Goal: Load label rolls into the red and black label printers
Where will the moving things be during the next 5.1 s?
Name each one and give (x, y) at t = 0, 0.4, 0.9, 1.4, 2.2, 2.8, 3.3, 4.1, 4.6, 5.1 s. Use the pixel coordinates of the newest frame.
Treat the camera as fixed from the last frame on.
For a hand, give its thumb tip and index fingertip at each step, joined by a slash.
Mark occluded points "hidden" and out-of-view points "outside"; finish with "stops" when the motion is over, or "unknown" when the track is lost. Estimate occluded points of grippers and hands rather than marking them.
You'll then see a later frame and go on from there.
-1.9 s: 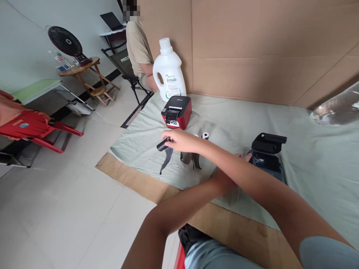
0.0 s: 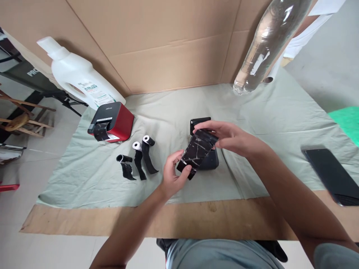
black label printer: (206, 149) (206, 149) (206, 149) (206, 149) (206, 149) (203, 151) (197, 150) (265, 115) (269, 118) (269, 118)
red label printer: (112, 123) (112, 123) (112, 123) (112, 123) (112, 123) (112, 123) (112, 123) (112, 123) (113, 123) (118, 105)
black label roll with marbled strip: (199, 148) (194, 151) (191, 150) (203, 151) (205, 156) (210, 169) hidden hidden (279, 125) (279, 125)
black label roll with scuffed strip: (101, 132) (101, 132) (101, 132) (101, 132) (101, 132) (101, 132) (101, 132) (101, 132) (101, 132) (109, 116)
left hand: (189, 167)/(182, 152) (180, 167)/(179, 156) (179, 169)/(179, 161) (206, 176)/(206, 175) (206, 176)/(206, 175) (201, 185)/(208, 184) (200, 189)/(208, 193) (201, 192)/(208, 195) (84, 123)/(89, 124) (94, 112)/(108, 113)
right hand: (211, 144)/(196, 131) (205, 131)/(197, 139) (205, 140)/(198, 139) (208, 143)/(195, 135) (207, 126)/(201, 119) (205, 146)/(202, 140) (188, 158)/(195, 136) (252, 116)/(267, 98) (118, 130)/(122, 117) (116, 127)/(115, 97)

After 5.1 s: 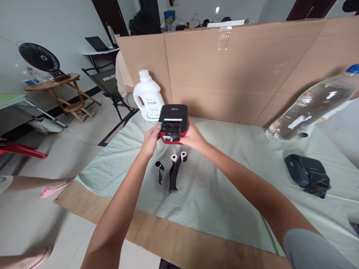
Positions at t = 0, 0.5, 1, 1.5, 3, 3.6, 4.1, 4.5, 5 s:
red label printer: (174, 123) (250, 172) (249, 176) (250, 175) (251, 172) (246, 177) (248, 172) (247, 163) (249, 167)
black label roll with scuffed strip: (171, 131) (254, 172) (253, 171) (254, 175) (250, 188) (178, 145) (150, 169) (144, 164) (144, 164)
black label roll with plain strip: (182, 159) (182, 159) (182, 159) (182, 159) (182, 159) (182, 159) (182, 159) (183, 158) (190, 162)
left hand: (161, 125)/(165, 127) (236, 177)/(233, 162) (238, 190)/(235, 169) (233, 190)/(242, 186) (233, 194)/(242, 184) (234, 193)/(240, 184) (236, 199)/(240, 182) (233, 192)/(236, 189) (232, 192)/(240, 185)
right hand: (175, 141)/(180, 119) (248, 192)/(256, 172) (251, 201)/(259, 172) (267, 179)/(264, 160) (246, 172)/(237, 170) (183, 136)/(175, 132) (139, 163)/(138, 160) (173, 152)/(175, 150) (192, 156)/(189, 153)

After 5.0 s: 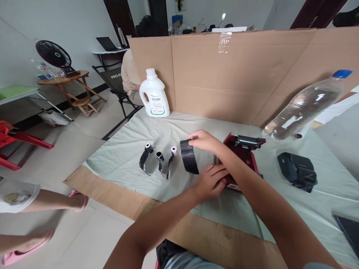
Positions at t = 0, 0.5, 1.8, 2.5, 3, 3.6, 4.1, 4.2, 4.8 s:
red label printer: (241, 158) (245, 163) (244, 161) (245, 160) (246, 163) (245, 164) (246, 167) stops
black label roll with plain strip: (188, 152) hidden (240, 170) (242, 177) (244, 180) (244, 182) (243, 181) (242, 180) (241, 176)
left hand: (224, 179)/(232, 173) (226, 179)/(229, 170) (229, 183)/(244, 183) (237, 188)/(248, 191) (239, 191)/(251, 193) (240, 195)/(250, 192) (244, 166)/(239, 169) (246, 165)/(241, 167) (252, 167)/(242, 168)

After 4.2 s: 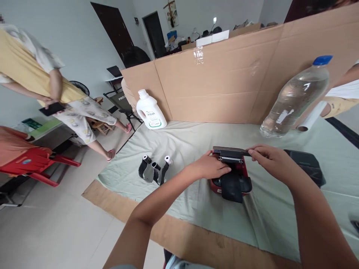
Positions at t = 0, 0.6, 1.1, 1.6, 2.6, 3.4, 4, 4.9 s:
red label printer: (231, 171) (235, 175) (240, 174) (237, 172) (237, 169) (230, 169) (228, 170) (230, 167)
left hand: (231, 169)/(229, 171) (237, 170)/(232, 172) (238, 179)/(236, 176) (230, 199)/(241, 197) (234, 207)/(245, 208) (238, 210)/(250, 211) (214, 176)/(216, 164) (216, 167)/(213, 155)
right hand: (247, 150)/(255, 163) (248, 148)/(255, 160) (250, 149)/(255, 160) (248, 150)/(255, 162) (249, 159)/(256, 173) (245, 164)/(249, 177) (242, 170)/(246, 180) (242, 171)/(238, 174)

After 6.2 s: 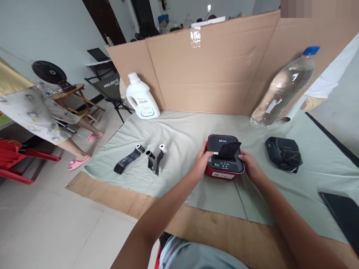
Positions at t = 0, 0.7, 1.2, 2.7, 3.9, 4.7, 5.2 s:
black label printer: (283, 153) (283, 153) (283, 153) (282, 150) (215, 161) stops
red label printer: (224, 156) (204, 141) (148, 121) (152, 126) stops
black label roll with plain strip: (229, 150) (205, 134) (146, 113) (149, 117) stops
left hand: (212, 152)/(208, 141) (191, 141)/(192, 126) (138, 120)/(143, 110) (155, 151)/(156, 146) (200, 163)/(208, 153) (203, 166)/(207, 153) (203, 165)/(206, 152)
right hand: (236, 156)/(231, 155) (203, 160)/(216, 136) unknown

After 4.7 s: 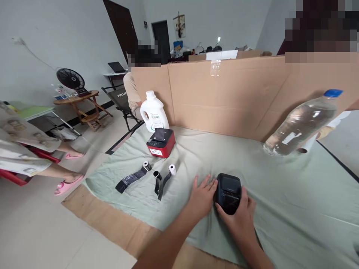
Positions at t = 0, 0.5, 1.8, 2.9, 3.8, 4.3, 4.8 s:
right hand: (218, 201)/(244, 186) (222, 204)/(243, 186) (236, 195)/(243, 182) (236, 196)/(242, 183) unknown

